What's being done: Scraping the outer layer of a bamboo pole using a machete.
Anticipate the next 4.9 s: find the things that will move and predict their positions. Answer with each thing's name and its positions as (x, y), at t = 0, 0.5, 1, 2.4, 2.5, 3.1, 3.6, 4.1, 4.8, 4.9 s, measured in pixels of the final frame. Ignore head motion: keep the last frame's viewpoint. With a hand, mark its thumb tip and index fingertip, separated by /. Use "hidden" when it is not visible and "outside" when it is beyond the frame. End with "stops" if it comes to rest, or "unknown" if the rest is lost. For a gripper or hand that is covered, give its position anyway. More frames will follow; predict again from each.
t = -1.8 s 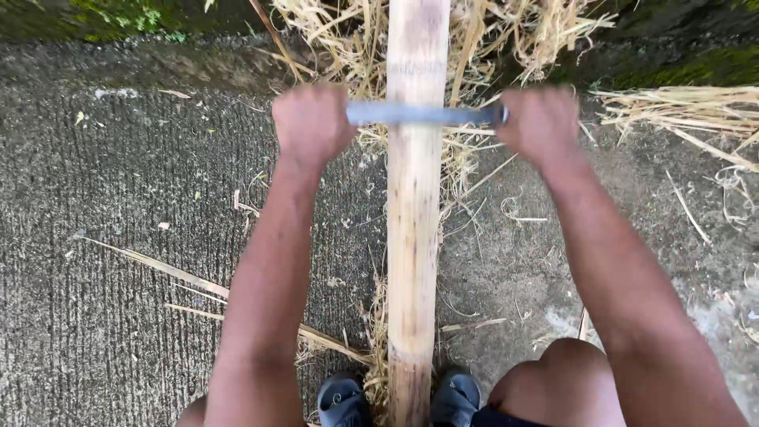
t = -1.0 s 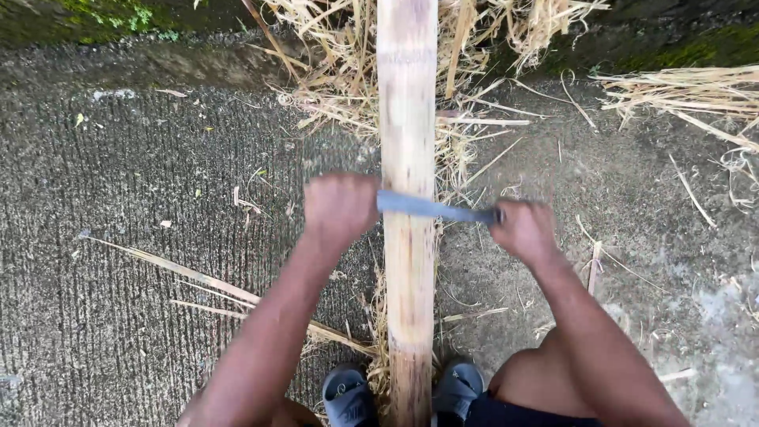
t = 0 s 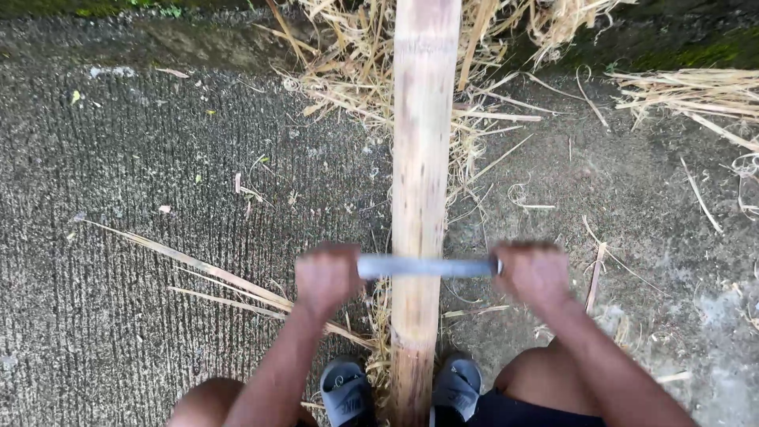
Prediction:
steel machete: (427, 267) (419, 219) (422, 71) (419, 114) (427, 75) (435, 140) (436, 39) (450, 94) (433, 255) (428, 198)
left hand: (351, 249)/(345, 257) (347, 204)/(341, 199) (337, 79)/(332, 77) (339, 114)/(332, 118) (342, 80)/(335, 84) (349, 135)/(345, 136) (346, 60)/(333, 58) (364, 125)/(355, 124) (365, 244)/(354, 249) (361, 194)/(351, 197)
right hand: (498, 252)/(501, 256) (496, 204)/(498, 208) (515, 81)/(514, 88) (507, 122)/(516, 133) (512, 85)/(520, 96) (523, 135)/(523, 139) (531, 46)/(539, 51) (553, 73)/(554, 70) (507, 247)/(507, 254) (511, 202)/(513, 212)

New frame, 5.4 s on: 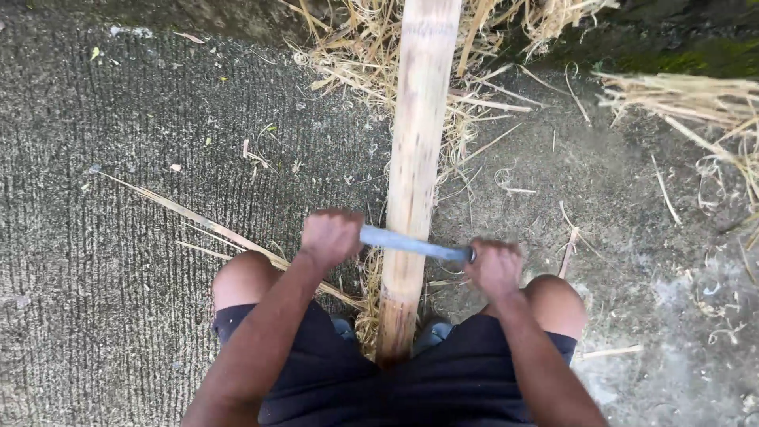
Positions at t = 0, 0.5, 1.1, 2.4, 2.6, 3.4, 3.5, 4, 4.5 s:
steel machete: (413, 246) (417, 249) (418, 173) (420, 156) (426, 159) (433, 222) (424, 265) (414, 214) (428, 91)
left hand: (350, 225)/(349, 226) (364, 228)/(355, 231) (359, 161)/(346, 169) (344, 135)/(342, 142) (354, 139)/(348, 144) (365, 209)/(360, 208) (364, 249)/(357, 247) (348, 196)/(343, 197) (350, 90)/(345, 88)
right hand: (470, 246)/(476, 254) (476, 248)/(478, 249) (481, 193)/(481, 198) (488, 170)/(493, 178) (486, 174)/(493, 181) (497, 219)/(502, 234) (486, 252)/(488, 257) (482, 208)/(486, 224) (505, 111)/(509, 121)

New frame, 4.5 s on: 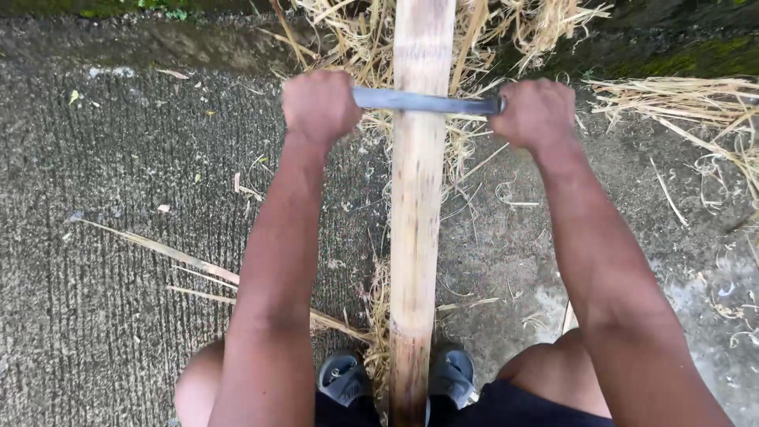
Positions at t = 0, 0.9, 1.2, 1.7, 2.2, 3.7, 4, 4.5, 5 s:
steel machete: (425, 103) (432, 89) (424, 272) (426, 118) (419, 223) (413, 285) (430, 93) (417, 269) (439, 97)
left hand: (345, 107)/(339, 105) (350, 78)/(342, 86) (350, 251)/(349, 259) (349, 116)/(339, 109) (355, 223)/(343, 220) (348, 265)/(342, 271) (347, 88)/(342, 89) (352, 250)/(341, 251) (361, 95)/(354, 85)
right hand: (503, 120)/(508, 130) (506, 111)/(513, 118) (492, 269)/(488, 264) (505, 114)/(508, 119) (489, 226)/(497, 230) (472, 277)/(475, 280) (504, 114)/(505, 114) (485, 261)/(485, 259) (516, 102)/(521, 103)

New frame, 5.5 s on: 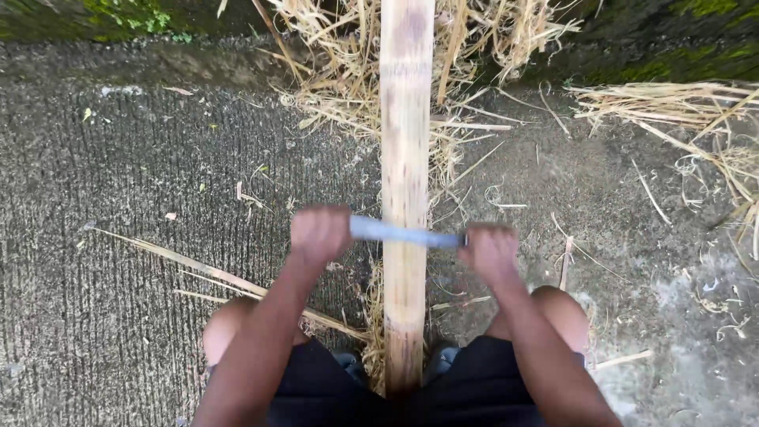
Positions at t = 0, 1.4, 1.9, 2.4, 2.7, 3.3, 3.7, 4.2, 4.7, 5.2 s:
steel machete: (406, 235) (410, 145) (406, 157) (406, 188) (396, 88) (399, 20) (404, 156) (418, 164) (409, 170) (406, 160)
left hand: (344, 222)/(338, 223) (344, 154)/(335, 149) (331, 164)/(324, 161) (357, 172)/(335, 181) (333, 71)/(322, 74) (318, 35)/(310, 25) (349, 145)/(332, 135) (358, 136)/(349, 137) (340, 146)/(333, 152) (332, 149)/(327, 149)
right hand: (463, 235)/(470, 243) (475, 161)/(473, 163) (466, 151)/(473, 160) (468, 180)/(469, 182) (467, 96)/(470, 104) (487, 32)/(487, 33) (470, 153)/(473, 155) (488, 155)/(486, 163) (479, 151)/(479, 161) (475, 131)/(480, 140)

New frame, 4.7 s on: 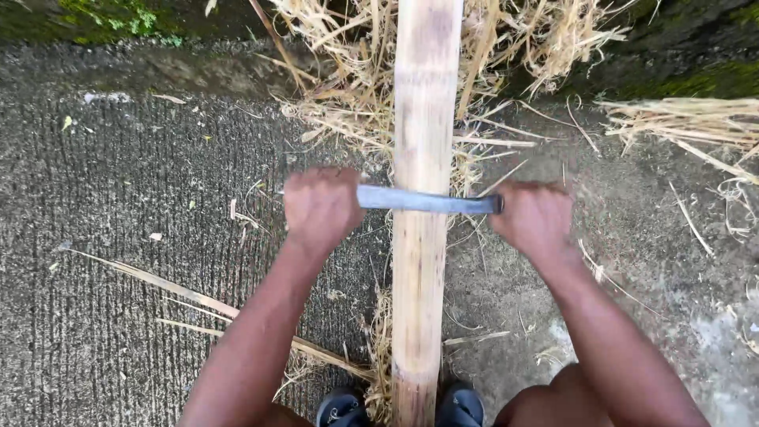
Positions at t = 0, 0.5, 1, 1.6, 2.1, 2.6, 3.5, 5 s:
steel machete: (427, 203) (424, 191) (428, 44) (432, 196) (437, 124) (442, 45) (428, 177) (429, 190)
left hand: (351, 176)/(343, 182) (342, 178)/(336, 178) (332, 54)/(327, 52) (356, 187)/(348, 194) unknown
right hand: (506, 182)/(505, 193) (502, 160)/(508, 170) (524, 58)/(521, 60) (510, 187)/(518, 196) unknown

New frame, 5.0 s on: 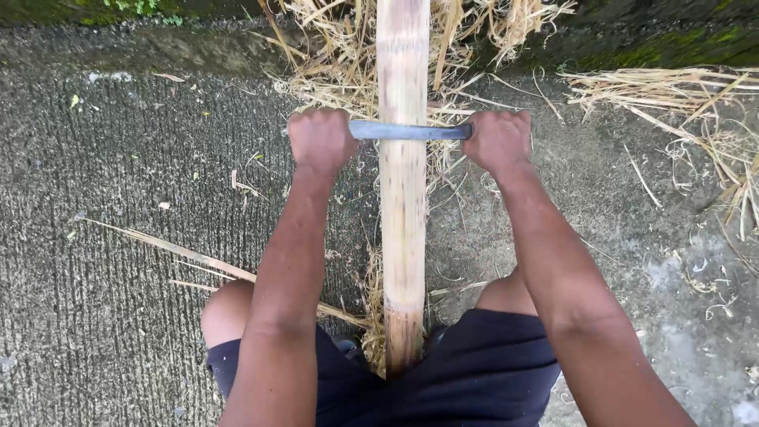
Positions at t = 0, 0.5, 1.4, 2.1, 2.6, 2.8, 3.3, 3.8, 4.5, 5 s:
steel machete: (409, 132) (413, 203) (411, 230) (411, 185) (415, 124) (412, 233) (411, 116) (411, 269) (414, 149) (416, 181)
left hand: (345, 135)/(340, 131) (352, 202)/(349, 210) (358, 228)/(350, 242) (348, 192)/(343, 189) (345, 121)/(338, 118) (352, 226)/(348, 228) (338, 109)/(332, 114) (348, 263)/(349, 262) (347, 146)/(344, 144) (351, 171)/(349, 172)
right hand: (474, 134)/(476, 143) (477, 187)/(485, 198) (474, 212)/(482, 215) (477, 173)/(481, 182) (475, 128)/(479, 134) (471, 230)/(475, 236) (480, 118)/(482, 132) (470, 270)/(475, 268) (474, 151)/(478, 160) (479, 184)/(478, 187)

